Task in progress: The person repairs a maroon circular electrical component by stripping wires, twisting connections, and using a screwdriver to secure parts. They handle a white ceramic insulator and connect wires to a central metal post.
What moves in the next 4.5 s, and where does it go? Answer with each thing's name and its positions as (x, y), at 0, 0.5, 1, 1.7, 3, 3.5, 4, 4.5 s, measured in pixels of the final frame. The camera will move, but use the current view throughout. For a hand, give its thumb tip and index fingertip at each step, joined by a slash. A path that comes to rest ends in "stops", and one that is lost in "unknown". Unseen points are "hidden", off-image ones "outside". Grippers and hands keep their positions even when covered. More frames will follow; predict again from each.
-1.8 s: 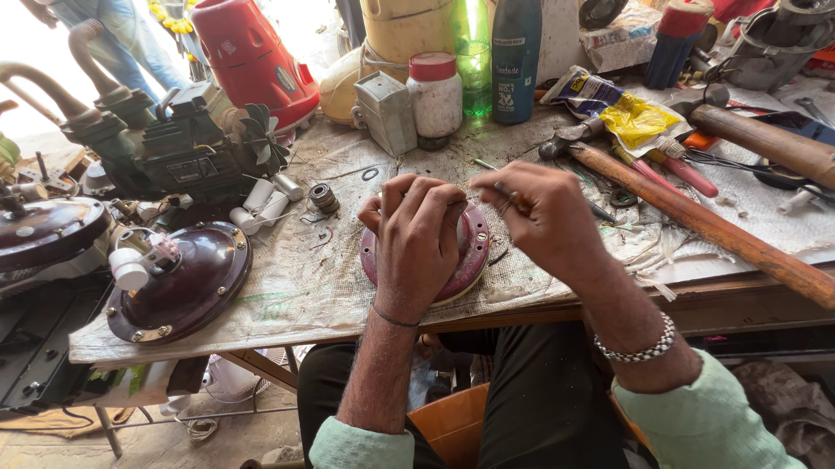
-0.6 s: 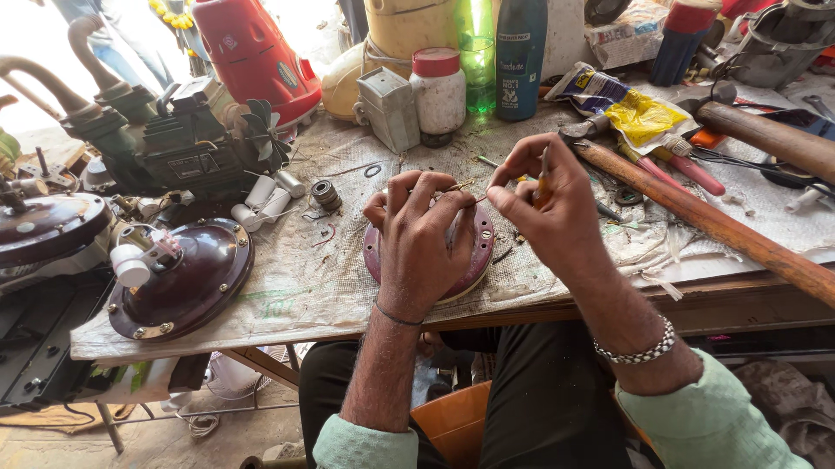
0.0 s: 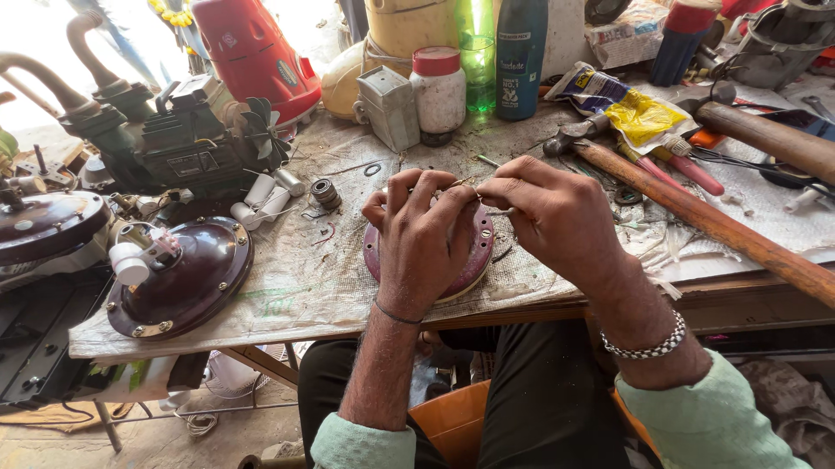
small screwdriver with amber handle: (511, 211) (514, 201) (533, 185) (511, 208) (511, 202) (522, 188) (517, 206) (521, 189)
right hand: (502, 202)/(483, 186) (485, 186)/(509, 204) (501, 176)/(487, 177) (495, 202)/(490, 190) (489, 200)/(483, 184) (483, 201)/(482, 206) (493, 195)/(489, 177) (481, 203)/(478, 205)

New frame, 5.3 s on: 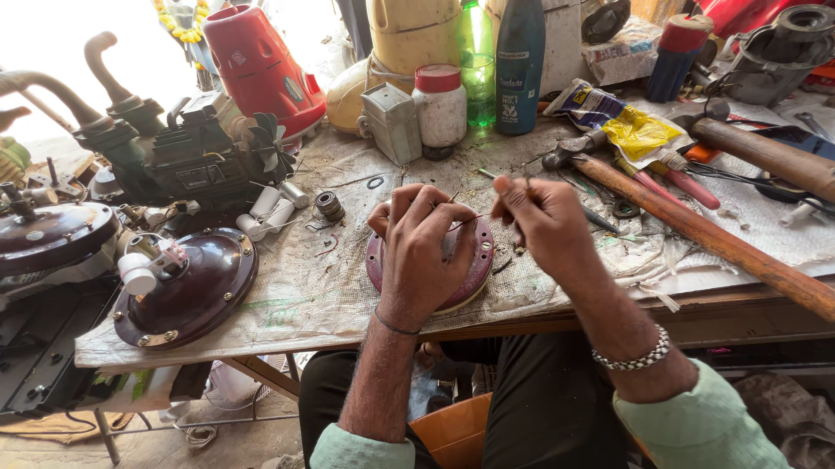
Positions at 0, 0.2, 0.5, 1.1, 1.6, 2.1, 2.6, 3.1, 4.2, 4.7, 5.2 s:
small screwdriver with amber handle: (528, 195) (521, 203) (513, 234) (521, 201) (517, 207) (519, 210) (520, 213) (521, 215) (518, 235) (520, 219) (529, 209)
right hand: (498, 182)/(495, 218) (499, 204)/(495, 188) (485, 219)/(479, 203) (480, 212)/(477, 213) (481, 213)/(488, 205) (497, 196)/(496, 185) (490, 220)/(486, 214) (493, 197)/(491, 184) (485, 215)/(487, 205) (483, 214)/(479, 203) (476, 214)/(476, 207)

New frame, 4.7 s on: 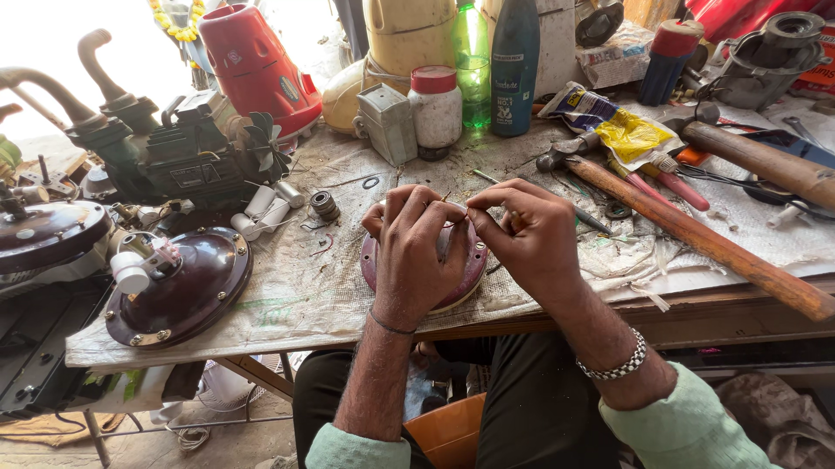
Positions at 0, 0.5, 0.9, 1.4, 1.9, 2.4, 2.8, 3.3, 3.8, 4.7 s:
small screwdriver with amber handle: (514, 220) (523, 210) (513, 214) (508, 212) (509, 213) (524, 209) (511, 211) (516, 210) (515, 221) (523, 204)
left hand: (465, 228)/(463, 221) (463, 227)/(460, 220) (463, 225)/(458, 220) (462, 226)/(458, 219) (461, 227)/(457, 219) (464, 227)/(461, 220) (463, 226)/(459, 218) (465, 227)/(460, 219) (467, 228)/(465, 217) (492, 248)/(475, 217)
right hand: (478, 215)/(473, 203) (471, 215)/(471, 208) (467, 217)/(469, 210) (467, 216)/(469, 208) (468, 215)/(471, 209) (478, 224)/(480, 196) (471, 218)/(473, 208) (474, 215)/(480, 209) (472, 212)/(468, 181) (484, 205)/(484, 195)

